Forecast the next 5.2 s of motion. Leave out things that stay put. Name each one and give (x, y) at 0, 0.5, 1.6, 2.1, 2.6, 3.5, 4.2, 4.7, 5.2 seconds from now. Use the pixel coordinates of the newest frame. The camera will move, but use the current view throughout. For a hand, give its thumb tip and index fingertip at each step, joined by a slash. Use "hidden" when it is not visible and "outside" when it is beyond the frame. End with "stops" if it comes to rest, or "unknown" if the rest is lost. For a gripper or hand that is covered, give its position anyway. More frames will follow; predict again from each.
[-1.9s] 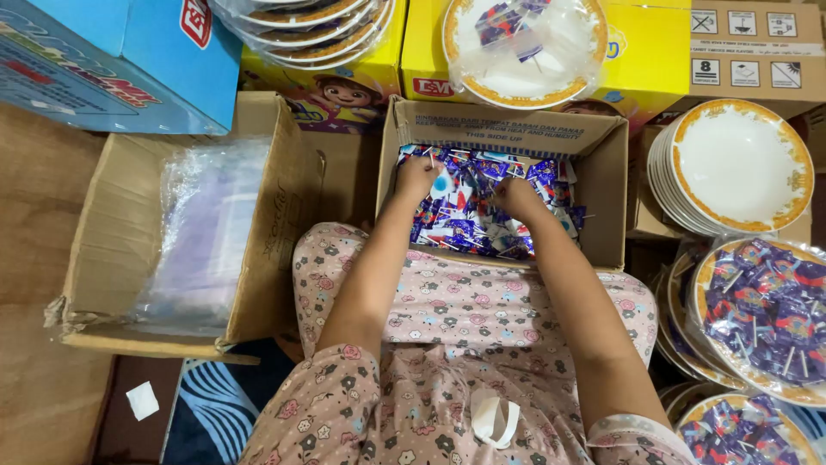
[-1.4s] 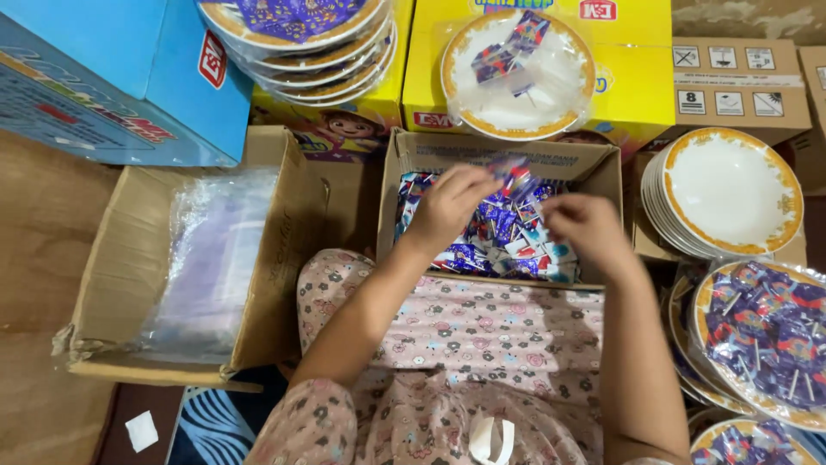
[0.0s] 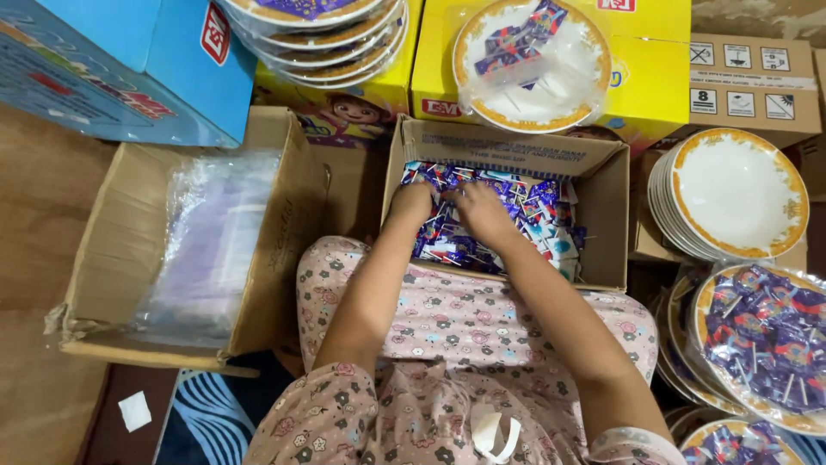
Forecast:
purple wrapped lollipop: hidden hidden (499, 193) (550, 91) (546, 65) hidden hidden hidden hidden
left hand: (428, 198)/(431, 195) (431, 235)/(437, 230) (466, 178)/(477, 171) (530, 103)/(533, 107) (504, 93)/(520, 99) (425, 202)/(428, 205) (453, 200)/(456, 197) (448, 219)/(446, 212) (448, 165)/(445, 161)
right hand: (458, 210)/(451, 196) (459, 238)/(466, 238) (506, 204)/(509, 199) (569, 121)/(579, 126) (529, 99)/(522, 85) (451, 209)/(450, 207) (485, 221)/(486, 219) (492, 205)/(490, 205) (487, 178)/(489, 178)

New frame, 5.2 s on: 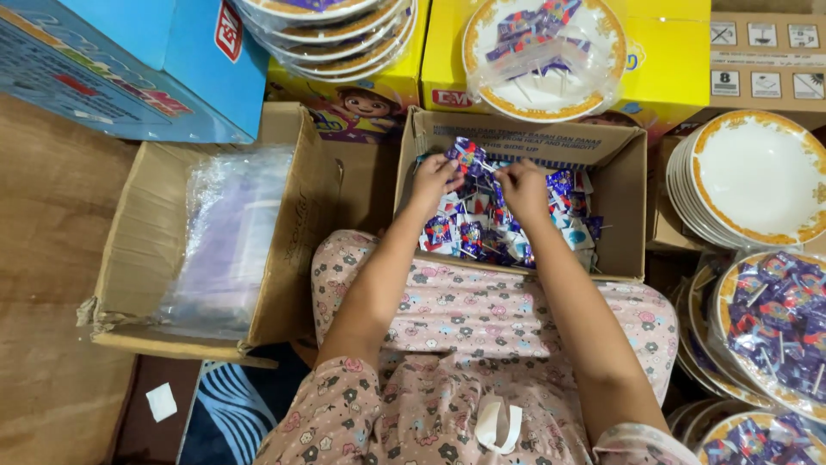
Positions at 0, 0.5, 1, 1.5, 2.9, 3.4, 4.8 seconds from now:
purple wrapped lollipop: (483, 171) (557, 88) (556, 74) hidden hidden hidden hidden
purple wrapped lollipop: (462, 154) (475, 163) (484, 178) (522, 152) hidden hidden hidden
left hand: (455, 161)/(452, 157) (462, 164)/(461, 158) (474, 178)/(474, 167) (506, 149)/(505, 142) (463, 204)/(465, 205) (468, 209)/(467, 208) (510, 94)/(522, 68)
right hand: (495, 174)/(498, 173) (580, 124)/(579, 134) (520, 101)/(535, 89) (542, 182)/(549, 185) (491, 222)/(485, 211) (504, 207)/(510, 205) (548, 202)/(548, 197)

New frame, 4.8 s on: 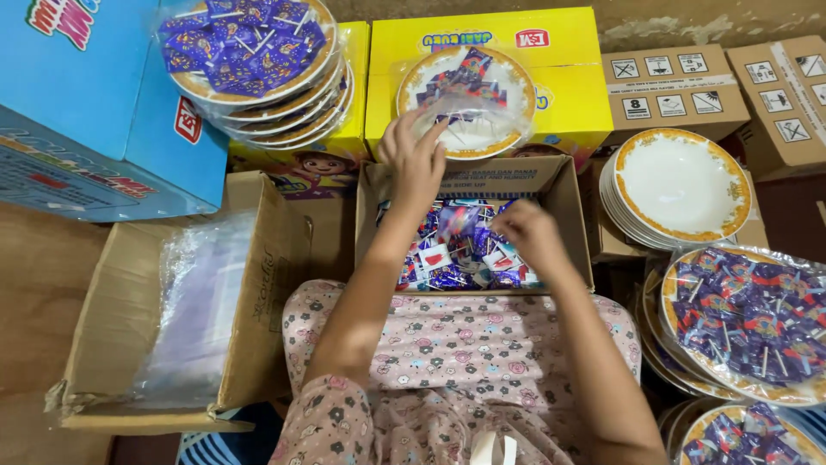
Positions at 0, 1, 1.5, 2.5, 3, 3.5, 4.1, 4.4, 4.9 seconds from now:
purple wrapped lollipop: hidden hidden hidden hidden hidden hidden (467, 150) (448, 114) (451, 111)
purple wrapped lollipop: hidden hidden hidden hidden hidden hidden (502, 215) (509, 225) (517, 225)
left hand: (440, 144)/(444, 122) (414, 223)/(416, 215) (416, 221)/(418, 224) (448, 244)/(452, 240) (463, 242)/(462, 245) (452, 242)/(455, 241) (437, 192)/(439, 186) (463, 145)/(467, 142) (490, 131)/(490, 134)
right hand: (495, 232)/(493, 228) (482, 160)/(479, 158) (470, 252)/(470, 252) (483, 241)/(484, 239) (541, 244)/(540, 246) (514, 268)/(524, 258) (529, 230)/(534, 232) (531, 242)/(534, 239) (541, 250)/(541, 246)

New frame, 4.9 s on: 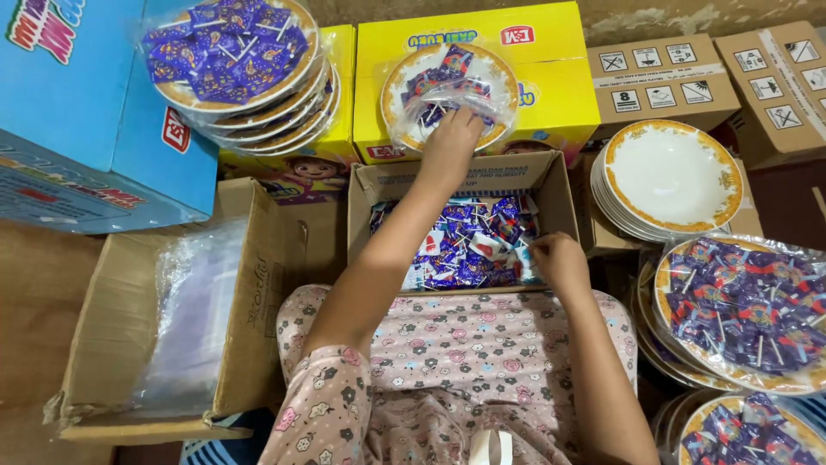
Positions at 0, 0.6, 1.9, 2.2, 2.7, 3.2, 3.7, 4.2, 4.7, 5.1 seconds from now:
purple wrapped lollipop: (508, 225) (493, 170) hidden hidden hidden hidden hidden hidden hidden hidden
left hand: (476, 133)/(476, 136) (442, 154)/(444, 149) (409, 232)/(415, 224) (409, 234)/(416, 225) (410, 235)/(419, 227) (415, 240)/(422, 230) (422, 239)/(428, 230) (475, 249)/(475, 250) (483, 251)/(483, 256) (440, 182)/(434, 192)
right hand: (533, 249)/(534, 246) (516, 202)/(517, 201) (388, 149)/(422, 121) (399, 156)/(425, 120) (410, 134)/(449, 113) (390, 138)/(424, 118) (471, 191)/(470, 188) (517, 266)/(512, 257) (508, 236)/(508, 236) (509, 222)/(511, 216)

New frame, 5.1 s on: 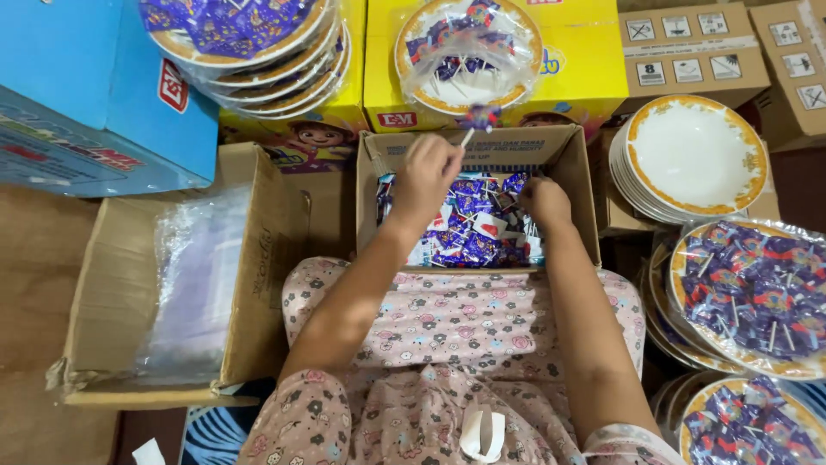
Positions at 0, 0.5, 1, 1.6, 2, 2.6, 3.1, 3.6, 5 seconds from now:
purple wrapped lollipop: (481, 119) (471, 61) hidden hidden hidden hidden hidden hidden hidden
purple wrapped lollipop: (514, 186) (511, 188) (495, 190) (455, 78) hidden hidden hidden hidden hidden
left hand: (461, 152)/(455, 163) (477, 76)/(475, 88) (442, 120)/(448, 111) (415, 185)/(424, 174) (419, 188)/(426, 180) (419, 190)/(424, 183) (421, 194)/(427, 185) (419, 191)/(428, 184) (458, 219)/(457, 185)
right hand: (522, 197)/(525, 192) (518, 201)/(518, 199) (507, 189)/(507, 182) (460, 76)/(461, 80) (461, 85)/(453, 67) (453, 80)/(451, 81) (428, 86)/(447, 67) (439, 98)/(443, 62) (481, 194)/(484, 193)

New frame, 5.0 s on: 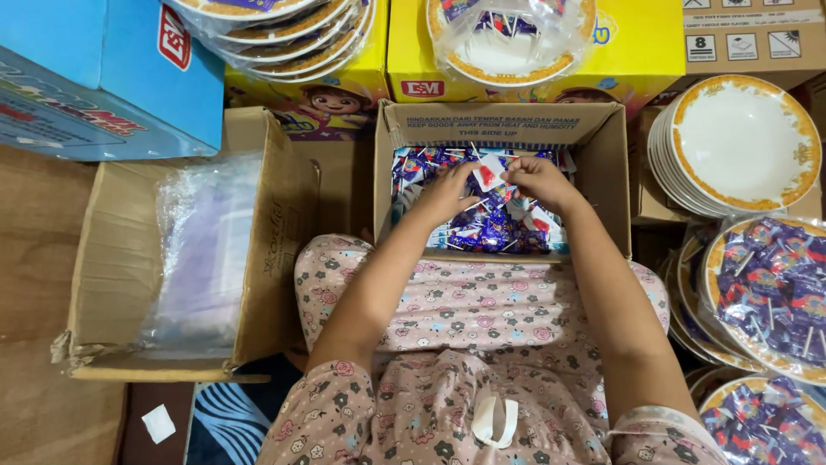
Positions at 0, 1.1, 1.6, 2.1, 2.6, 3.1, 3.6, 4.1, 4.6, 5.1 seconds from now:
purple wrapped lollipop: hidden (487, 147) (489, 149) (490, 151) (490, 150) (485, 146) (485, 150) (473, 134) (465, 126) (468, 127)
left hand: (478, 200)/(480, 164) (455, 172)/(457, 170) (456, 174)/(458, 169) (457, 175)/(458, 171) (456, 172)/(458, 168) (451, 171)/(454, 166) (452, 172)/(453, 168) (444, 161)/(445, 159) stops
right hand: (505, 175)/(507, 173) (515, 196)/(521, 194) (513, 216)/(509, 201) (525, 197)/(523, 195) (514, 226)/(501, 198) (480, 223)/(471, 181) (462, 262)/(457, 213) (481, 207)/(477, 174) (544, 159)/(544, 155) (487, 198)/(484, 194)

